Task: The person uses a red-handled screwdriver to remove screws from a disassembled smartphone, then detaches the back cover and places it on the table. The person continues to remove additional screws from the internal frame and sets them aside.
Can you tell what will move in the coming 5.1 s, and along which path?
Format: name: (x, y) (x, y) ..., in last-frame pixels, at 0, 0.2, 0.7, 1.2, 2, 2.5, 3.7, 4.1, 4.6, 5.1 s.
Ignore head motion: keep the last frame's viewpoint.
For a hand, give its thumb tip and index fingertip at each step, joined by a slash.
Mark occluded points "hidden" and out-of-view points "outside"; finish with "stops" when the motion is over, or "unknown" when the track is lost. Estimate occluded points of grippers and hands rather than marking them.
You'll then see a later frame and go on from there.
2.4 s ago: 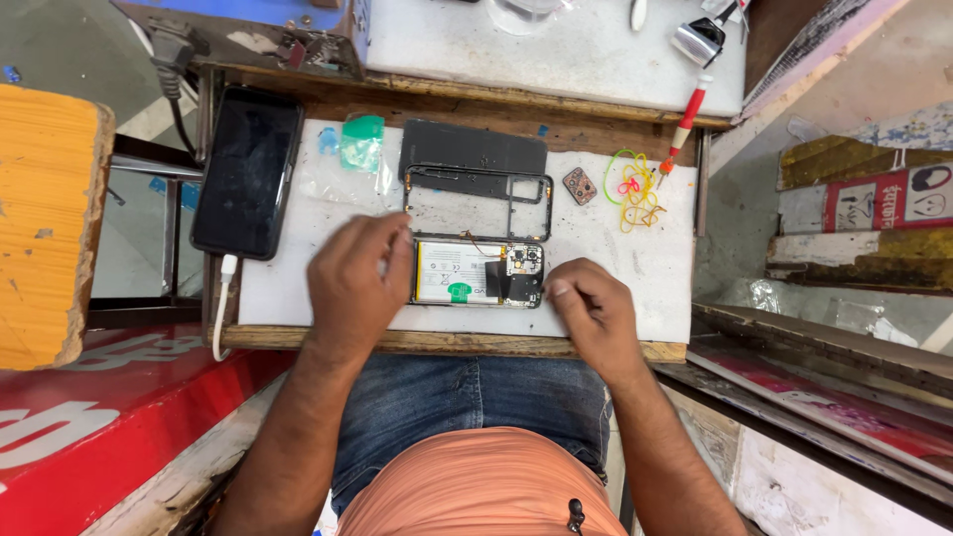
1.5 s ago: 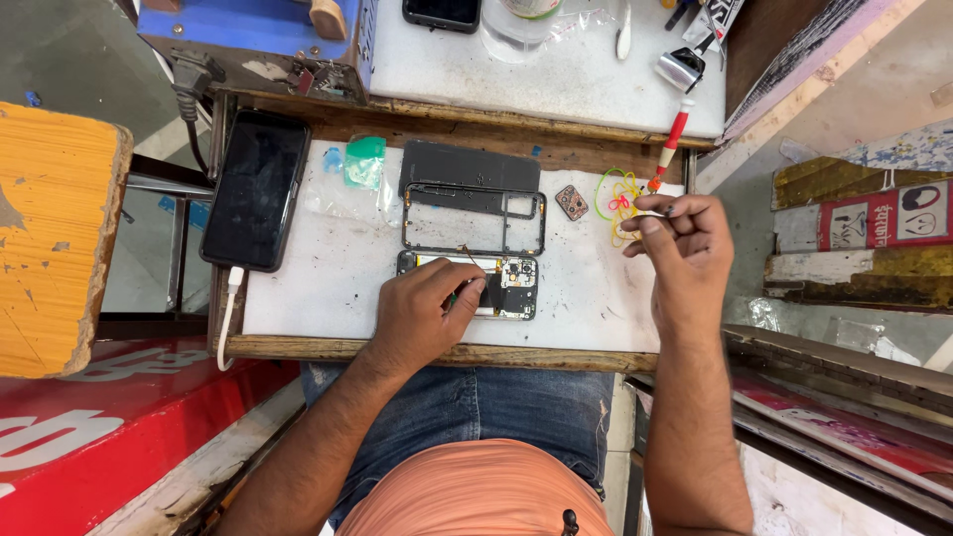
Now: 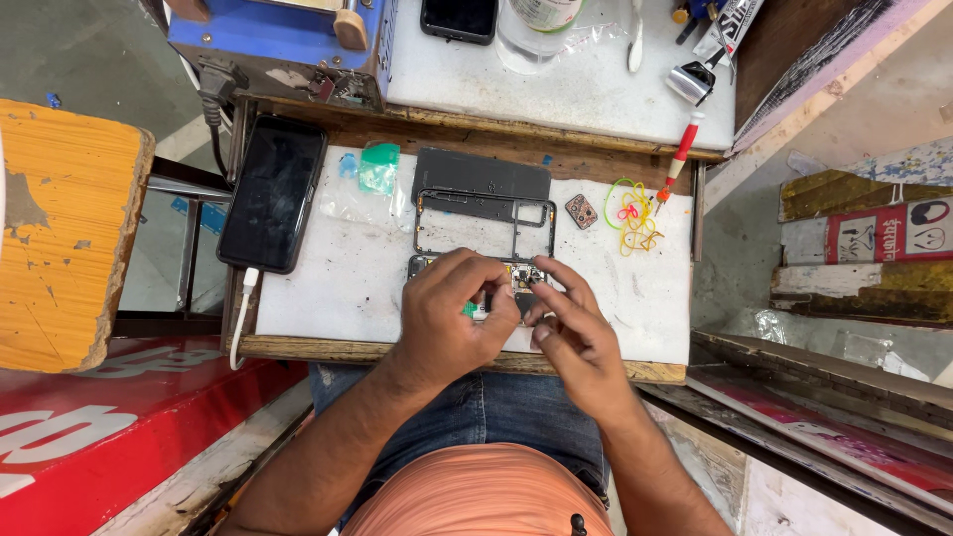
red-handled screwdriver: (679, 158) (679, 158) (679, 158) (682, 148) (556, 274) (572, 275) (530, 275) (528, 273) (517, 263) (538, 269)
left hand: (504, 287)/(504, 278) (529, 298)/(519, 274) (494, 274)/(487, 268) (219, 219)/(214, 210) (367, 257)/(374, 242) (282, 225)/(254, 209) (535, 293)/(510, 260) (532, 290)/(505, 263) (520, 276)/(493, 256) (530, 280)/(517, 265)
right hand: (544, 333)/(533, 285) (544, 333)/(538, 281) (542, 342)/(525, 298) (664, 185)/(693, 163) (555, 299)/(571, 278) (572, 302)/(590, 280) (583, 287)/(588, 298) (590, 287)/(579, 295) (602, 287)/(583, 280) (595, 287)/(584, 278)

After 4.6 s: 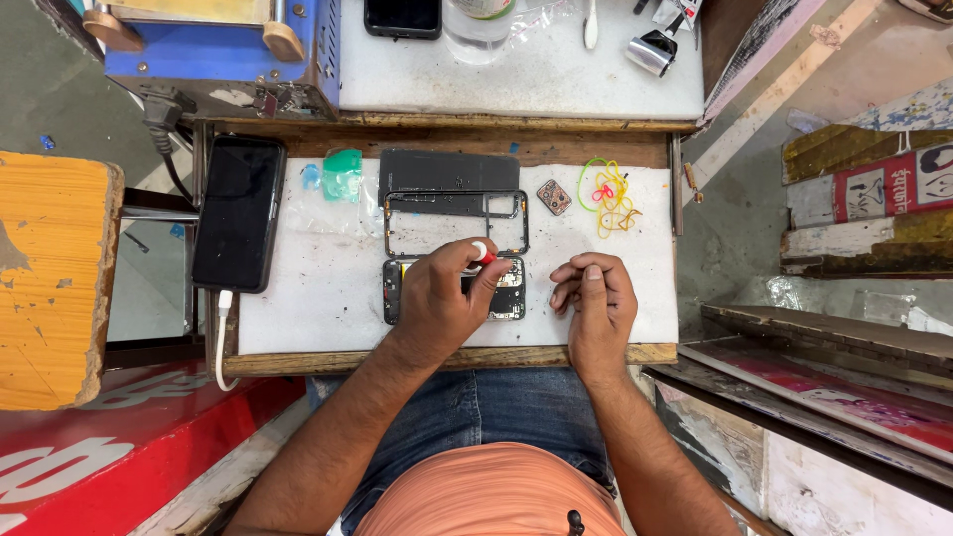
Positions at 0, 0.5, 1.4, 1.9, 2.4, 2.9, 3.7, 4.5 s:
red-handled screwdriver: (485, 258) (502, 262) (532, 276) (525, 264) (517, 264) (478, 256) (351, 231) (356, 241)
left hand: (507, 267)/(475, 251) (515, 271)/(498, 258) (519, 274)/(533, 255) (523, 264)/(525, 240) (523, 265)/(518, 236) (496, 252)/(449, 234) (370, 226)/(324, 211) (425, 285)/(401, 248)
right hand: (594, 270)/(574, 264) (587, 270)/(575, 262) (536, 274)/(537, 262) (530, 273)/(534, 259) (531, 273)/(532, 261) (513, 282)/(518, 265) (433, 309)/(401, 248) (428, 353)/(425, 324)

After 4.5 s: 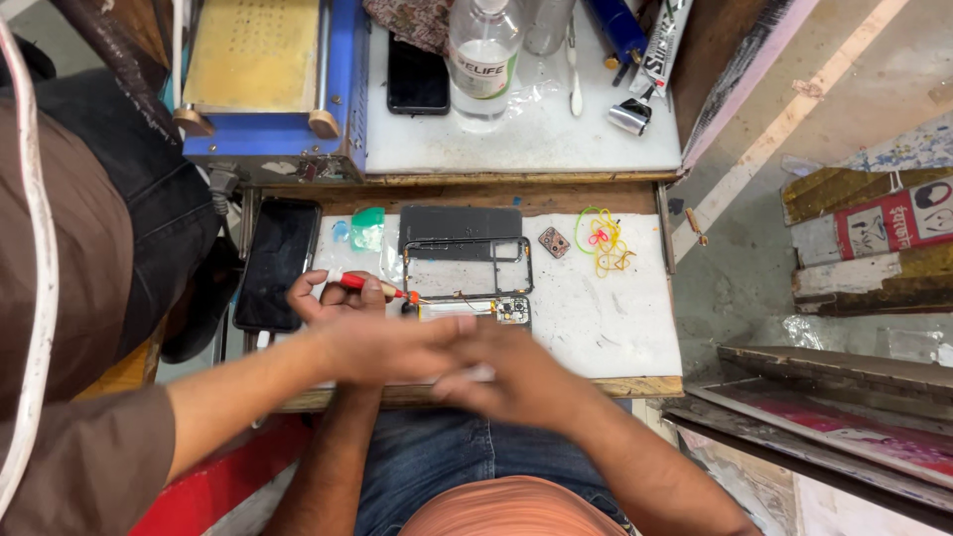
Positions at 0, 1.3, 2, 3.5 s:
red-handled screwdriver: (375, 287) (408, 293) stops
black motherboard cover plate: (512, 310) (576, 285) (501, 223) (510, 230)
left hand: (439, 329)/(416, 295) (408, 289)/(369, 267) stops
right hand: (441, 393)/(439, 365) (581, 286)/(588, 291) (524, 237)/(528, 223) (512, 312)/(518, 307)

